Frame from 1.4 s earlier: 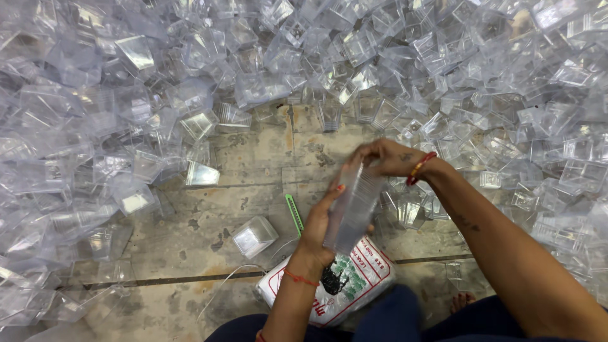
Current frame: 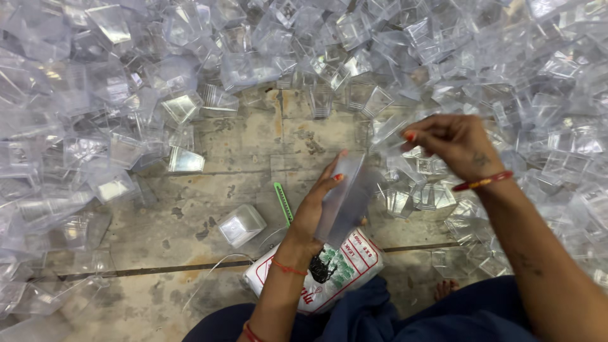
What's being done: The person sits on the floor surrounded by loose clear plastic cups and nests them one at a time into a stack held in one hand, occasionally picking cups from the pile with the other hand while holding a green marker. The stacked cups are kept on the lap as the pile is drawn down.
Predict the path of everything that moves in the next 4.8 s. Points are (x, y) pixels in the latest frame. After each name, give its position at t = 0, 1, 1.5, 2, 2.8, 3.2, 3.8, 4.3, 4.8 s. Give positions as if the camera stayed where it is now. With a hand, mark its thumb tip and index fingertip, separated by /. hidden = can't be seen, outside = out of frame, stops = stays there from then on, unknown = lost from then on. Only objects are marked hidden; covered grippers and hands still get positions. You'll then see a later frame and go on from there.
tall stack of nested clear plastic cups: (344, 199) (347, 200) (349, 200) (350, 200) (296, 180) (319, 168) (310, 165) (337, 185) (349, 195)
single clear plastic cup: (388, 136) (375, 158) (362, 168) (362, 166) hidden hidden hidden hidden hidden
left hand: (337, 180)/(347, 152) (348, 190)/(347, 151) (350, 192)/(347, 152) (352, 194)/(349, 151) (282, 174)/(259, 158) (342, 188)/(286, 145) (316, 171)/(279, 149) (321, 168)/(319, 140) (351, 185)/(340, 146)
right hand: (412, 135)/(405, 136) (386, 147)/(378, 140) (378, 163)/(369, 166) (380, 163)/(375, 156) (345, 229)/(337, 190) (345, 202)/(357, 154) (354, 209)/(357, 166) (233, 252)/(197, 227) (397, 169)/(387, 149)

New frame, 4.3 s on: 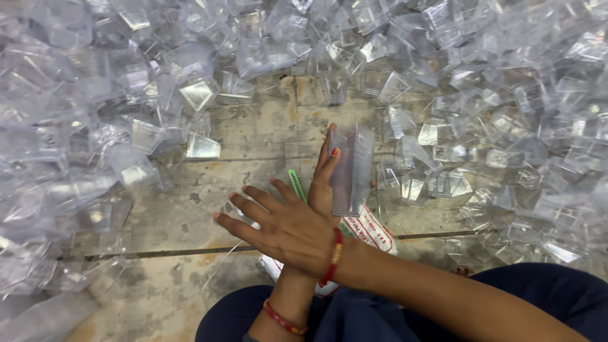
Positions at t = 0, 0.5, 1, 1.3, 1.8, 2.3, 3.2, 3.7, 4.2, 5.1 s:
tall stack of nested clear plastic cups: (351, 172) (363, 182) (353, 187) (349, 185) (355, 184) (354, 184) (356, 183) (358, 182) (357, 181) (308, 175)
left hand: (335, 155)/(333, 127) (366, 171)/(355, 132) (344, 166)/(346, 134) (338, 163)/(345, 138) (358, 175)/(347, 136) (358, 176)/(348, 136) (362, 178)/(344, 147) (364, 175)/(346, 155) (365, 175)/(345, 157) (287, 163)/(286, 159)
right hand: (250, 235)/(216, 210) (412, 155)/(403, 136) (390, 161)/(371, 151) (377, 171)/(368, 151) (388, 158)/(365, 150) (378, 170)/(362, 148) (380, 171)/(374, 147) (380, 170)/(373, 146) (379, 169)/(373, 145) (366, 211)/(349, 174)

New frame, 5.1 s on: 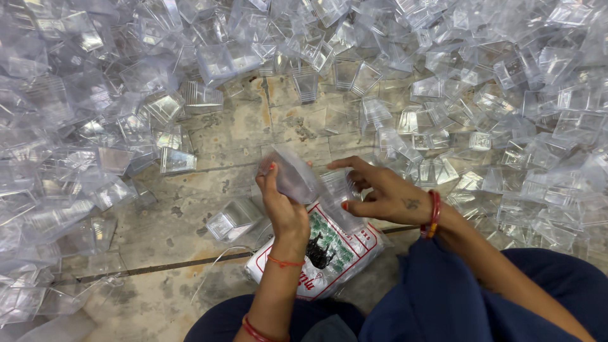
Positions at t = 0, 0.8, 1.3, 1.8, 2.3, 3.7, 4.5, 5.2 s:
tall stack of nested clear plastic cups: (293, 175) (326, 153) (308, 153) (340, 154) (355, 164) (340, 173) (339, 182) (339, 186)
left hand: (269, 165)/(270, 161) (337, 171)/(293, 143) (310, 161)/(273, 148) (341, 165)/(312, 135) (359, 184)/(324, 125) (348, 200)/(319, 132) (317, 168)/(326, 144) (339, 179)/(336, 145)
right hand: (353, 206)/(334, 169) (358, 163)/(361, 139) (371, 169)/(381, 131) (220, 231)/(185, 214) (380, 162)/(382, 112) (337, 184)/(354, 140) (367, 152)/(365, 131) (376, 147)/(364, 159)

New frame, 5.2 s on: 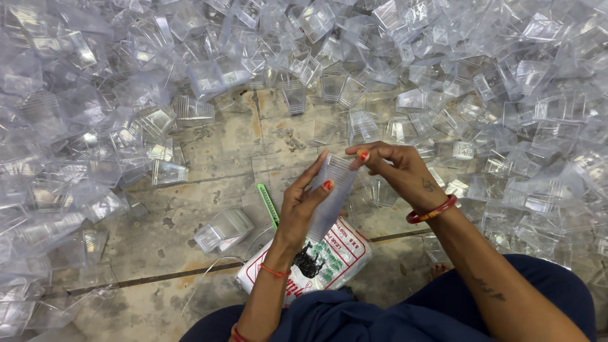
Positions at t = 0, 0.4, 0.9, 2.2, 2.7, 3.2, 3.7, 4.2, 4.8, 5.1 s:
tall stack of nested clear plastic cups: (331, 195) (334, 196) (334, 195) (320, 191) (318, 185) (310, 183) (318, 181) (341, 193) (337, 185) (357, 175)
single clear plastic cup: hidden (350, 164) (346, 168) (396, 141) hidden hidden hidden hidden hidden hidden
single clear plastic cup: hidden hidden hidden hidden hidden (334, 127) (333, 128) (352, 163) hidden hidden
left hand: (330, 187)/(327, 154) (337, 191)/(333, 158) (337, 190)/(333, 155) (297, 173)/(314, 153) (306, 176)/(311, 168) (290, 186)/(298, 171) (295, 168)/(314, 161) (320, 178)/(337, 159) (306, 181)/(313, 143) (307, 182)/(311, 136)
right hand: (365, 156)/(354, 168) (369, 154)/(363, 158) (363, 161)/(359, 166) (393, 135)/(401, 111) (208, 259)/(186, 242) (226, 252)/(206, 224) (337, 128)/(342, 113) (365, 158)/(353, 153) (347, 179)/(349, 138) (374, 149)/(343, 150)

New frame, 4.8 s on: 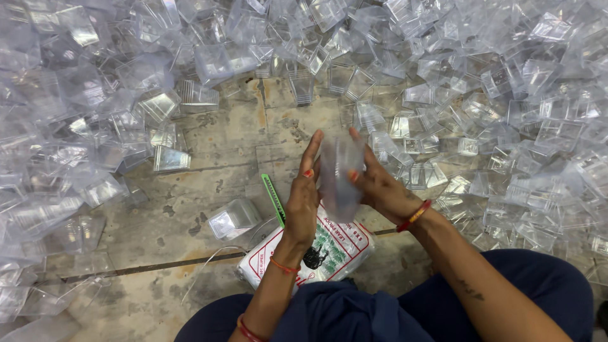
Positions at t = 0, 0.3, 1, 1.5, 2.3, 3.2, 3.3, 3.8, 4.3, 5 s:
tall stack of nested clear plastic cups: (341, 177) (360, 168) (361, 173) (357, 174) (355, 173) (355, 174) stops
left hand: (311, 171)/(318, 134) (314, 172)/(318, 127) (329, 171)/(344, 153) (340, 186)/(344, 155) (339, 187)/(343, 156) (336, 180)/(344, 155) (335, 178)/(344, 155) (335, 175)/(349, 157) (335, 174)/(350, 159) (331, 168)/(356, 163)
right hand: (351, 171)/(353, 131) (379, 143)/(346, 143) (372, 149)/(362, 126) (366, 147)/(362, 132) (365, 145)/(359, 134) (364, 147)/(359, 133) (362, 148)/(359, 133) (362, 150)/(359, 133) stops

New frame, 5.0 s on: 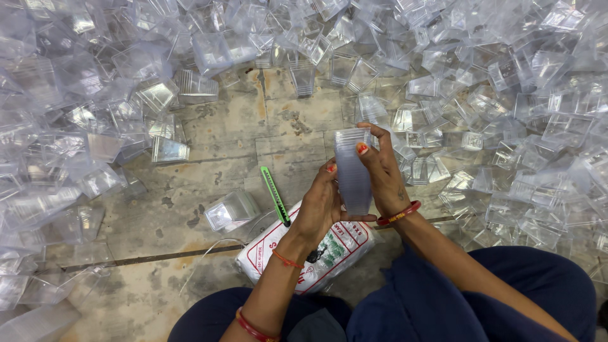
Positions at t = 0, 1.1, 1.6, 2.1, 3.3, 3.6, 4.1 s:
tall stack of nested clear plastic cups: (353, 171) (350, 172) (350, 173) (347, 174) (344, 177) (344, 176) (337, 181)
left hand: (332, 161)/(358, 156) (328, 161)/(359, 164) (328, 160)/(358, 167) (323, 158)/(356, 164) (319, 159)/(357, 165) (319, 160)/(354, 164) (338, 167)/(313, 137)
right hand: (362, 146)/(360, 127) (358, 150)/(359, 127) (357, 152)/(358, 127) (354, 155)/(357, 128) (350, 157)/(352, 129) (351, 157)/(352, 130) (361, 154)/(338, 141)

